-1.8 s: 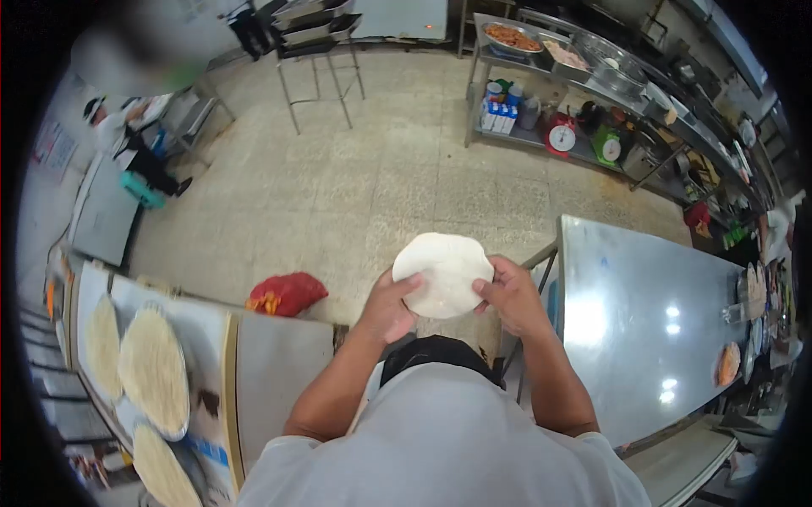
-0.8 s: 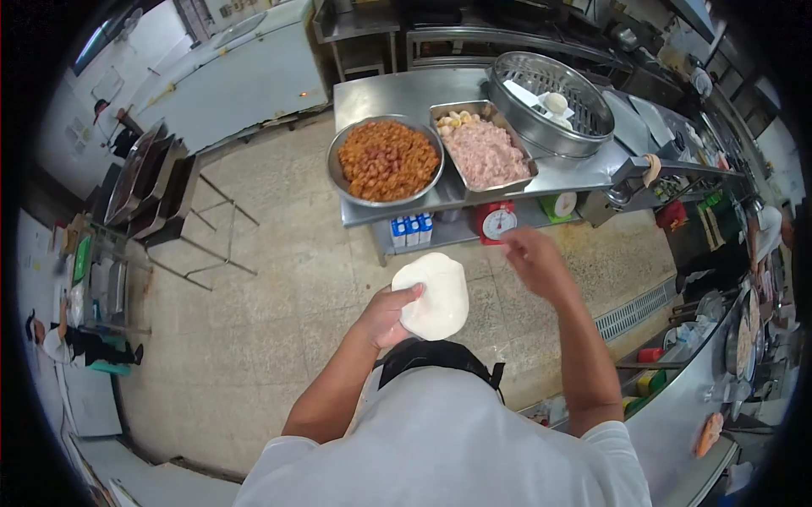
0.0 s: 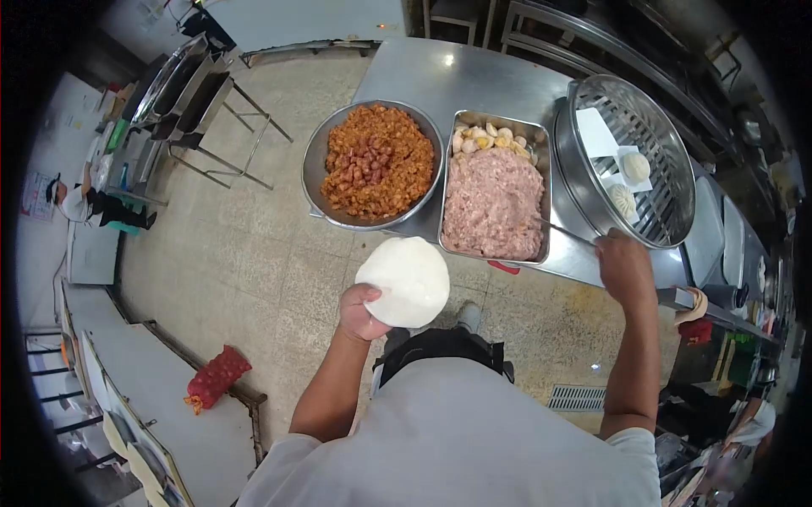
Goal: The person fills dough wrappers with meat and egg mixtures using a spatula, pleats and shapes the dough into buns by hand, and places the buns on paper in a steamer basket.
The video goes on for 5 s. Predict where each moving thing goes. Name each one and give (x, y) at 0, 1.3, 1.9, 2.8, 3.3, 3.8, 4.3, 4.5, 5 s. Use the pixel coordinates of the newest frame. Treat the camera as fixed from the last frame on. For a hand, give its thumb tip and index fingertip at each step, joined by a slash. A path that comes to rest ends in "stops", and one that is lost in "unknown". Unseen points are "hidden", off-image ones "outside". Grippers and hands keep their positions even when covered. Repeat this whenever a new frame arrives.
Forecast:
round white dough wrapper: (403, 281) (348, 260) (323, 270) (345, 259) (322, 260) (320, 271) (329, 258) (325, 263) (317, 264)
flat metal spatula: (568, 233) (408, 198) (400, 207) (365, 263) (353, 264) (378, 215) (348, 251) (347, 259) (388, 207)
left hand: (375, 292)/(403, 248) (328, 266)/(352, 235) (300, 267)/(320, 244) (323, 251)/(342, 236) (301, 258)/(318, 239) (281, 266)/(312, 245) (309, 253)/(324, 236) (309, 260)/(322, 242) (293, 261)/(311, 244)
right hand: (602, 250)/(602, 247) (437, 196)/(431, 194) (432, 209)/(421, 204) (413, 271)/(397, 264) (399, 272)/(381, 263) (407, 224)/(395, 215) (393, 264)/(376, 254) (394, 267)/(378, 258) (422, 213)/(413, 206)

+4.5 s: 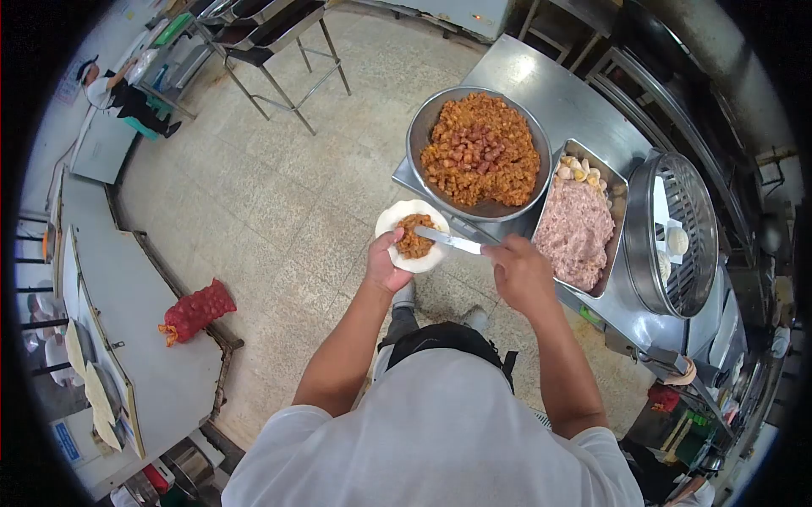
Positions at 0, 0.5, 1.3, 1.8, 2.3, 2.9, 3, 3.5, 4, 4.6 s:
round white dough wrapper: (412, 236) (402, 233) (426, 239) (431, 226) (422, 216) (419, 204) (421, 198) (445, 196) (441, 208) (445, 225)
flat metal spatula: (452, 241) (503, 204) (505, 213) (478, 233) (511, 189) (503, 185) (503, 184) (475, 208) (484, 217) (480, 228)
left hand: (398, 227)/(413, 212) (378, 222)/(399, 210) (407, 227)/(428, 216) (410, 215)/(431, 201) (400, 208)/(419, 191) (401, 192)/(418, 178) (406, 187)/(420, 173) (432, 189)/(442, 169) (431, 210)/(441, 182) (426, 207)/(454, 195)
right hand: (499, 265)/(486, 251) (536, 223)/(527, 212) (538, 225)/(530, 218) (529, 253)/(518, 241) (534, 209)/(532, 200) (525, 206)/(525, 196) (526, 208)/(525, 198) (522, 248)/(512, 230) (538, 249)/(530, 232) (535, 245)/(527, 231)

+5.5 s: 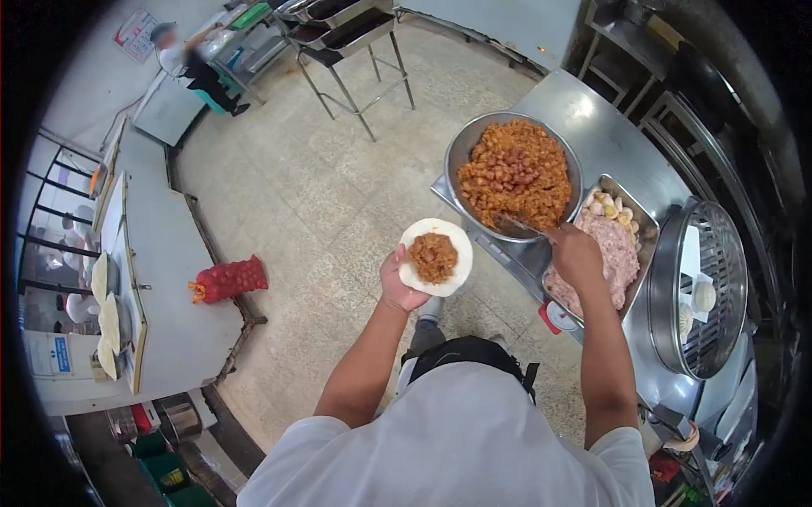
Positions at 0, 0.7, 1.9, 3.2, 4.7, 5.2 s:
round white dough wrapper: (435, 257) (447, 254) (527, 277) (540, 318) (585, 300) (595, 300)
flat metal spatula: (525, 227) (518, 239) (561, 305) (595, 275) (624, 327) (643, 322)
left hand: (398, 245)/(434, 232) (433, 235)/(455, 232) (521, 263)/(537, 252) (527, 312)/(544, 300) (581, 294)/(594, 275) (584, 281)/(599, 268)
right hand: (558, 244)/(553, 242) (556, 258)/(548, 253) (607, 332)/(604, 322) (612, 294)/(606, 285) (646, 352)/(645, 340) (659, 357)/(666, 346)

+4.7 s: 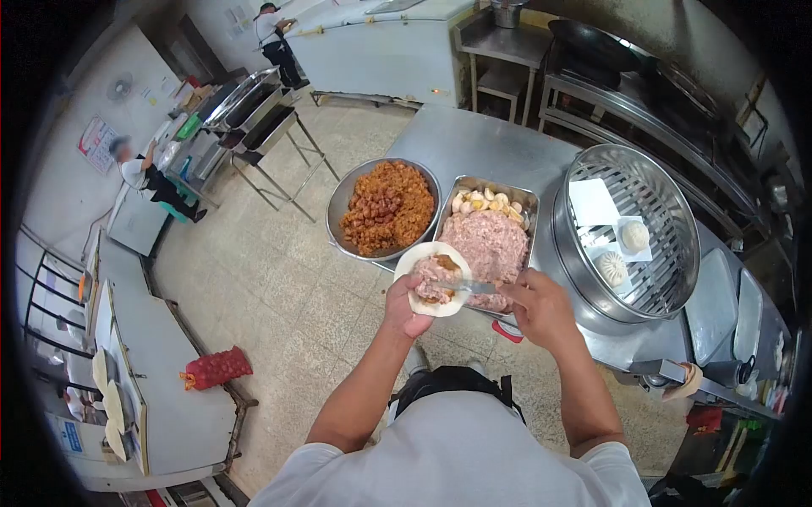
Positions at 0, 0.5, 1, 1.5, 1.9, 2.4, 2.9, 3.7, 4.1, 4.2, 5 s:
round white dough wrapper: (433, 279) (433, 274) (427, 272) (418, 276) (428, 284) (427, 282) (406, 280) (430, 286) (430, 283) (430, 278) (415, 280)
flat metal spatula: (472, 286) (484, 273) (472, 279) (490, 292) (462, 283) (458, 299) (507, 302) (483, 273) (476, 285) (468, 286) (520, 195)
left hand: (419, 273)/(439, 256) (403, 259)/(431, 246) (407, 270)/(424, 250) (399, 282)/(413, 256) (412, 281)/(426, 262) (409, 276)/(426, 261) (408, 290)/(405, 262) (404, 287)/(427, 269) (408, 279)/(430, 263) (407, 274)/(426, 258) (383, 274)/(410, 259)
right hand: (519, 303)/(502, 290) (531, 300)/(525, 285) (526, 307)/(516, 290) (513, 310)/(503, 295) (515, 302)/(502, 287) (510, 308)/(498, 298) (544, 312)/(536, 309) (523, 290)/(516, 280) (525, 298)/(515, 286) (523, 297)/(511, 286) (544, 194)/(542, 194)

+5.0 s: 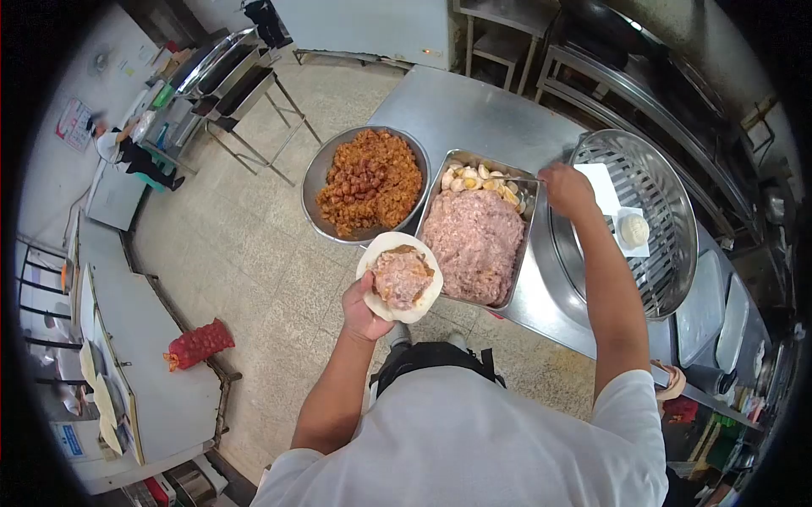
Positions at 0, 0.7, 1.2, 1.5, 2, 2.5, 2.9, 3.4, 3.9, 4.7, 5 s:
round white dough wrapper: (400, 276) (399, 276) (400, 273) (398, 273) (410, 254) (441, 225) (446, 235) (433, 241) (428, 270) (478, 273) (470, 275)
flat metal spatula: (520, 179) (525, 185) (528, 195) (521, 194) (516, 196) (492, 220) (473, 238) (456, 250) (522, 270) (542, 273) (542, 273)
left hand: (364, 272)/(394, 251) (367, 270)/(394, 250) (368, 268)/(395, 247) (367, 268)/(395, 247) (373, 241)/(406, 226) (419, 211)/(439, 200) (423, 226)/(445, 210) (410, 229)/(432, 212) (385, 255)/(432, 241) (483, 280)/(482, 247) (476, 273)/(482, 252)
right hand: (548, 181)/(545, 180) (557, 190)/(551, 189) (557, 202)/(553, 201) (547, 199)/(545, 199) (541, 210)/(540, 206) (532, 247)/(526, 234) (515, 276)/(510, 258) (501, 291)/(494, 272) (548, 280)/(547, 275) (513, 256)/(483, 248) (501, 252)/(470, 249)

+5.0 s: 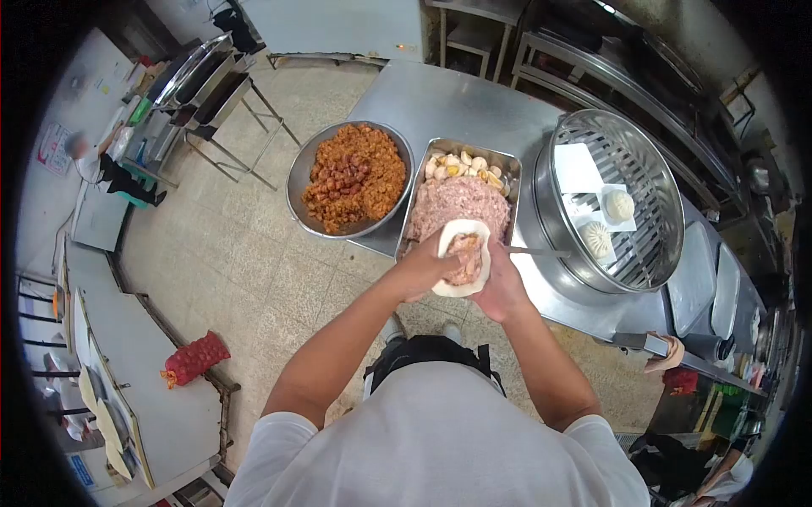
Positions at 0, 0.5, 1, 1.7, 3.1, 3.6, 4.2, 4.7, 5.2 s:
round white dough wrapper: (462, 257) (445, 250) (430, 263) (418, 265) (404, 273) (389, 270) (356, 276) (355, 297) (359, 303)
left hand: (468, 255)/(472, 235) (450, 236)/(452, 224) (430, 254)/(436, 232) (414, 260)/(408, 226) (404, 258)/(406, 237) (375, 262)/(381, 239) (282, 251)/(351, 231) (289, 265)/(359, 250) (296, 265)/(361, 254)
right hand: (491, 233)/(460, 232) (465, 227)/(445, 223) (479, 233)/(447, 230) (460, 239)/(438, 227) (422, 240)/(398, 239) (430, 240)/(407, 235) (419, 270)/(405, 270) (389, 294)/(392, 294) (401, 291)/(409, 284)

